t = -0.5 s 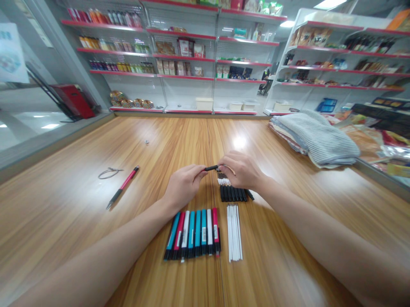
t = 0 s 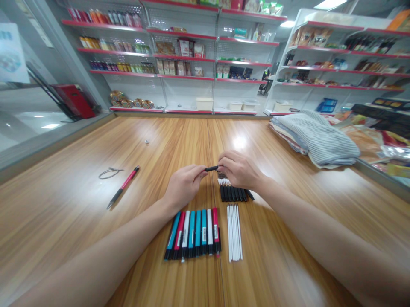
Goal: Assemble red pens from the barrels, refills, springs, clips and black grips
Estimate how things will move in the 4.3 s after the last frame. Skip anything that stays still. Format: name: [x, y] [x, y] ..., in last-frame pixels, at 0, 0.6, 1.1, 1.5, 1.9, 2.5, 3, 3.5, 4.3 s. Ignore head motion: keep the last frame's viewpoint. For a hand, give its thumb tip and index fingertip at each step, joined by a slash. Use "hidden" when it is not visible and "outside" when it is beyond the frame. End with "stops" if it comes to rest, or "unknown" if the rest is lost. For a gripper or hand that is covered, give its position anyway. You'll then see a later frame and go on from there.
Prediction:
red pen with black grip: [204, 170] [204, 170] [204, 170] [204, 171] [204, 170] [205, 170] [213, 162] [207, 159] [208, 181]
left hand: [206, 173]/[208, 172] [206, 173]/[209, 172] [206, 174]/[208, 172] [206, 174]/[209, 171] [206, 174]/[208, 172] [207, 173]/[209, 172] [198, 163]/[197, 172] [192, 158]/[189, 157] [208, 164]/[204, 153]
right hand: [221, 169]/[219, 168] [221, 169]/[220, 168] [222, 170]/[220, 168] [222, 170]/[220, 168] [222, 169]/[221, 169] [223, 167]/[226, 169] [233, 158]/[237, 166] [229, 160]/[236, 170] [209, 191]/[216, 197]

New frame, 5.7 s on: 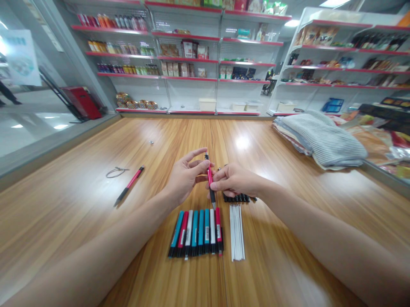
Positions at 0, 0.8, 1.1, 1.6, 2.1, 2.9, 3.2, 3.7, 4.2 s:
red pen with black grip: [210, 179] [121, 172] [120, 180] [122, 183] [123, 185] stops
left hand: [210, 162]/[206, 149] [140, 163]/[135, 158] [138, 172]/[133, 169] [138, 175]/[136, 172] [135, 177]/[138, 171] [134, 177]/[138, 171] [138, 176]/[138, 173] [141, 183]/[138, 177] [149, 163]/[140, 158]
right hand: [211, 189]/[214, 193] [254, 152]/[252, 158] [254, 153]/[253, 158] [254, 153]/[253, 159] [254, 154]/[252, 159] [253, 154]/[252, 160] [252, 154]/[252, 160] stops

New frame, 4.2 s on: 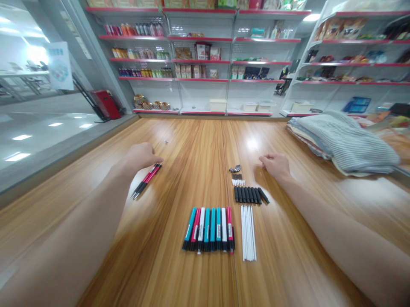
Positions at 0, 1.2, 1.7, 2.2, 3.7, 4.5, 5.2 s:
left hand: [164, 161]/[156, 156] [205, 179]/[202, 180] [207, 181]/[203, 181] [204, 180]/[199, 182] [210, 179]/[199, 180] [180, 206]/[175, 209] [199, 172]/[198, 179]

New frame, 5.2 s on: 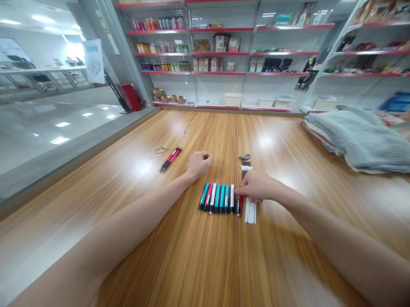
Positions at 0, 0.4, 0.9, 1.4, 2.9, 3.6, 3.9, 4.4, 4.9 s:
red pen barrel: [240, 200] [237, 170] [205, 147] [208, 152] [223, 156] [224, 158] stops
left hand: [213, 157]/[211, 164] [228, 161]/[228, 164] [210, 150]/[212, 151] [211, 150]/[215, 152] [224, 157]/[224, 161] [223, 159]/[227, 160] stops
right hand: [239, 193]/[249, 200] [238, 167]/[242, 177] [264, 156]/[263, 158] [257, 163]/[255, 163] [253, 164]/[251, 164] [257, 171]/[256, 172] [260, 197]/[272, 198] [257, 197]/[268, 201] [252, 171]/[260, 178]

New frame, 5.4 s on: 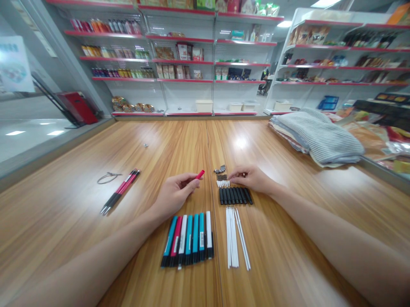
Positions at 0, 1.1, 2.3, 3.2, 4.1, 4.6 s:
red pen barrel: [195, 180] [203, 187] [203, 188] [205, 191] [195, 180] [196, 181]
small white pen insert: [229, 182] [217, 184] stops
left hand: [199, 181]/[202, 179] [207, 191]/[211, 189] [207, 191]/[210, 189] [207, 195]/[212, 191] [197, 181]/[201, 179] [199, 182]/[203, 180]
right hand: [231, 181]/[229, 179] [227, 188]/[220, 186] [225, 189]/[219, 185] [223, 195]/[219, 188] [249, 227]/[264, 228] [242, 224]/[263, 229]

